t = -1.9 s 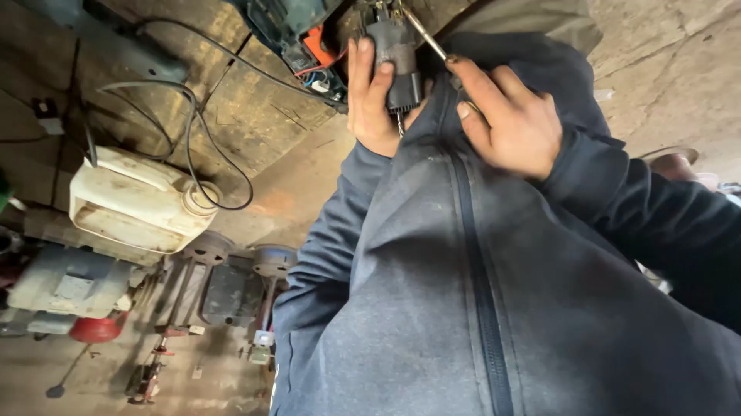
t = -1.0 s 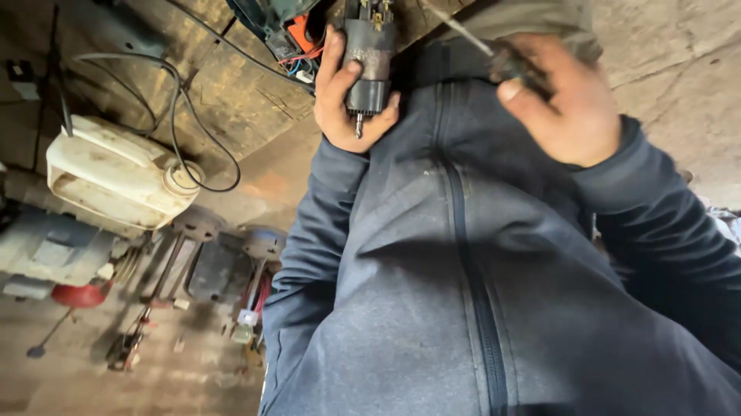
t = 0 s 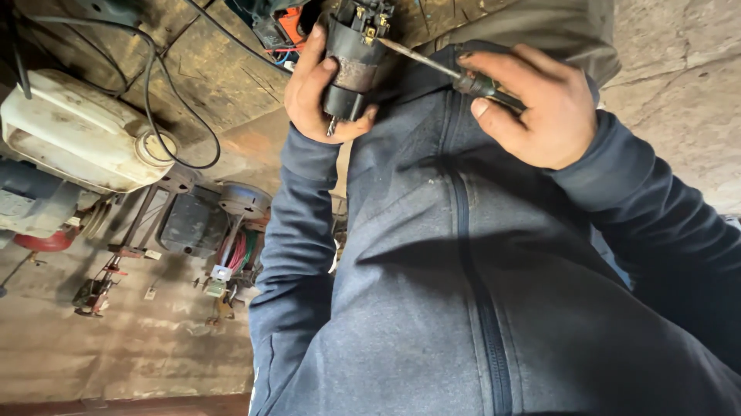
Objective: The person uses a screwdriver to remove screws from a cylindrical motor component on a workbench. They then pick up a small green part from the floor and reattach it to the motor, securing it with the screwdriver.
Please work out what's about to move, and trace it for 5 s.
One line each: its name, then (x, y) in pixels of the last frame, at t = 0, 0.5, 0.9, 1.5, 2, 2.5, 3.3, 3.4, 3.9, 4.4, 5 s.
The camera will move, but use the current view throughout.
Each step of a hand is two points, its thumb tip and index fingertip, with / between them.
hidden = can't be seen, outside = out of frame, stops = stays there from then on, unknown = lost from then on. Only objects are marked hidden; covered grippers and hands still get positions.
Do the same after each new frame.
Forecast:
cylindrical electric motor: (353, 67) (352, 69) (340, 60) (335, 59) (328, 61) (322, 55) (287, 36) (282, 33) (272, 26) (313, 56) (314, 43)
dark-handled flathead screwdriver: (463, 80) (454, 79) (422, 63) (449, 81) (392, 83) (375, 97) (343, 70) (341, 66) (337, 55) (369, 103) (355, 60)
left hand: (372, 102)/(327, 62) (373, 101)/(326, 63) (364, 93)/(309, 60) (362, 90)/(302, 56) (363, 89)/(322, 69) (355, 89)/(324, 68) (326, 80)/(303, 59) (317, 79)/(300, 58) (314, 75)/(296, 47) (352, 85)/(311, 70) (344, 75)/(330, 48)
right hand: (478, 104)/(475, 64) (467, 105)/(448, 60) (441, 88)/(428, 60) (451, 108)/(464, 55) (414, 136)/(395, 80) (396, 142)/(376, 90) (367, 128)/(348, 71) (367, 124)/(345, 69) (362, 114)/(342, 55) (386, 144)/(368, 91) (378, 122)/(359, 64)

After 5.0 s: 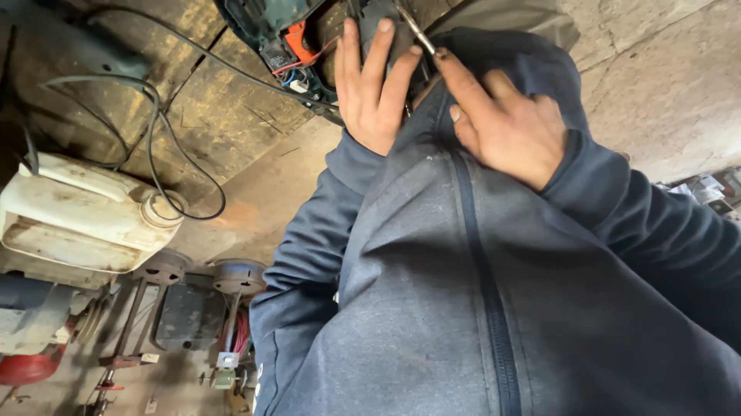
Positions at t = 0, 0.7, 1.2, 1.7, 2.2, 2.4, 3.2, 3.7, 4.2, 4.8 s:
cylindrical electric motor: (394, 44) (401, 48) (391, 42) (387, 48) (372, 45) (373, 50) (377, 53) (378, 57) (385, 63) (398, 75)
dark-handled flathead screwdriver: (435, 54) (440, 58) (431, 56) (420, 49) (422, 64) (421, 60) (424, 58) (423, 65) (433, 70) outside
left hand: (420, 73)/(413, 45) (430, 73)/(421, 48) (431, 74)/(410, 48) (424, 77)/(406, 47) (410, 81)/(381, 54) (409, 85)/(383, 58) (410, 86)/(383, 65) (411, 93)/(386, 67) (417, 94)/(387, 72) (425, 108)/(387, 91)
right hand: (456, 113)/(443, 55) (461, 117)/(450, 64) (454, 113)/(439, 61) (447, 101)/(426, 50) (443, 114)/(428, 62) (441, 110)/(430, 57) (453, 109)/(427, 62) (465, 103)/(427, 65) (476, 106)/(436, 70) outside

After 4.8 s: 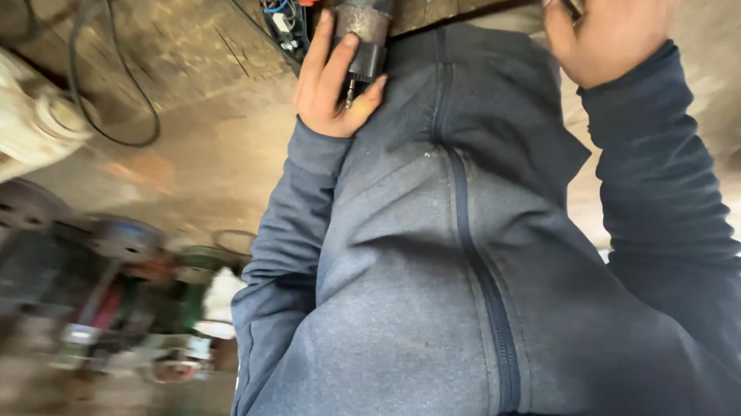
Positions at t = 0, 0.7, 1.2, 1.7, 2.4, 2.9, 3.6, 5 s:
cylindrical electric motor: (364, 23) (355, 12) outside (358, 5) (357, 3) (356, 3) (368, 14) outside
dark-handled flathead screwdriver: (570, 9) outside outside outside outside outside outside (632, 8)
left hand: (381, 76)/(347, 36) (371, 74)/(324, 36) (371, 60)/(325, 31) (384, 55)/(344, 39) (380, 58)/(340, 40) (379, 60)/(339, 42) (404, 61)/(349, 37) (588, 11)/outside
right hand: (572, 16)/(574, 15) outside outside outside outside outside outside (651, 34)/outside

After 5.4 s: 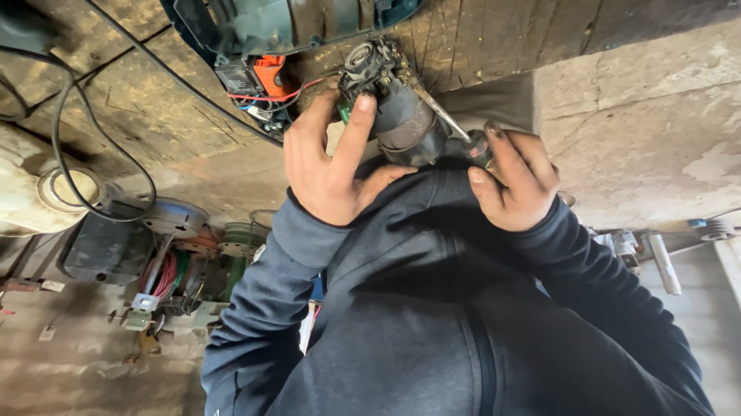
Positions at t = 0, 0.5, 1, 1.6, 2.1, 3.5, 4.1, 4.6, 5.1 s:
cylindrical electric motor: (396, 109) (397, 111) (397, 111) (397, 114) (397, 114) (393, 123) (391, 128) (395, 137) (385, 155)
dark-handled flathead screwdriver: (470, 142) (462, 146) (461, 151) (458, 153) (463, 152) (454, 157) (444, 153) (447, 161) (457, 168)
left hand: (410, 166)/(366, 100) (410, 168)/(367, 101) (408, 171)/(372, 102) (406, 174)/(372, 106) (405, 174)/(372, 107) (396, 180)/(370, 117) (399, 185)/(367, 123) (391, 187)/(378, 128) (413, 205)/(368, 103)
right hand: (476, 166)/(493, 130) (460, 169)/(481, 136) (459, 173)/(476, 135) (459, 177)/(471, 140) (464, 175)/(479, 139) (454, 173)/(464, 148) (445, 175)/(452, 142) (443, 181)/(451, 142) (458, 185)/(458, 143)

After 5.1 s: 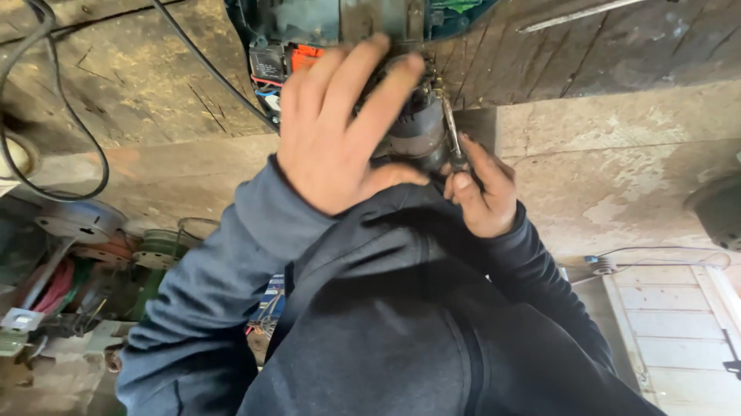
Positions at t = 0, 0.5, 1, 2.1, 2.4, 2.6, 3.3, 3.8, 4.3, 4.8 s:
cylindrical electric motor: (415, 120) (417, 128) (414, 134) (413, 138) (412, 132) (414, 130) (415, 133) (418, 129) (424, 111) (422, 98)
dark-handled flathead screwdriver: (457, 159) (455, 160) (433, 161) (441, 163) (437, 163) (435, 160) (440, 162) (444, 164) (568, 103) (599, 40)
left hand: (432, 179)/(409, 60) (437, 138)/(409, 61) (431, 138)/(409, 72) (431, 142)/(408, 79) (429, 141)/(406, 75) (431, 136)/(405, 71) (435, 141)/(412, 74) (435, 143)/(408, 77) (429, 134)/(414, 78) (420, 125)/(418, 80)
right hand: (457, 177)/(460, 135) (456, 169)/(456, 133) (432, 176)/(436, 139) (441, 182)/(449, 147) (438, 179)/(440, 145) (434, 174)/(444, 139) (437, 174)/(445, 139) (441, 176)/(450, 145) (548, 123)/(577, 80) (604, 75)/(629, 28)

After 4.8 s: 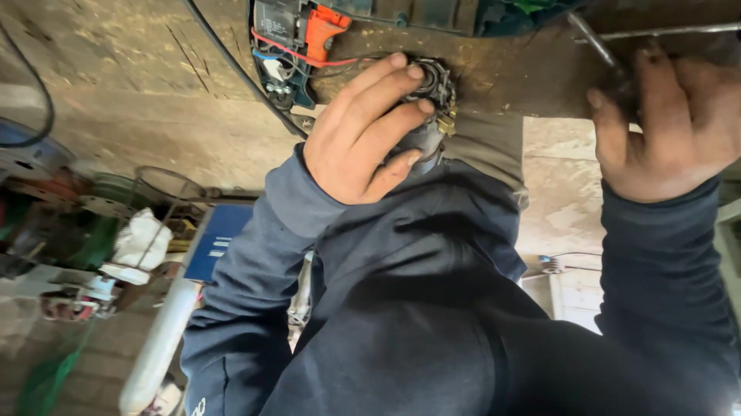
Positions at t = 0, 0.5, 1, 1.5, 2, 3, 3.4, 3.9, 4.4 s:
cylindrical electric motor: (425, 120) (403, 109) (390, 113) (392, 105) (414, 113) (438, 128) (460, 137) (449, 130) (449, 133)
dark-handled flathead screwdriver: (618, 76) (603, 72) (603, 72) (600, 69) (480, 181) (462, 174) (480, 174) (468, 171) (463, 171)
left hand: (418, 148)/(422, 101) (403, 145)/(407, 92) (407, 149)/(397, 91) (415, 128)/(393, 82) (437, 134)/(422, 71) (464, 142)/(453, 65) (475, 148)/(486, 82) (479, 132)/(470, 72) (477, 132)/(463, 79)
right hand: (615, 113)/(652, 70) (462, 163)/(507, 125) (420, 130)/(445, 116) (560, 111)/(645, 77) (470, 197)/(497, 175) (473, 198)/(459, 170) (486, 204)/(469, 178) (473, 192)/(470, 170) (466, 193)/(462, 169)

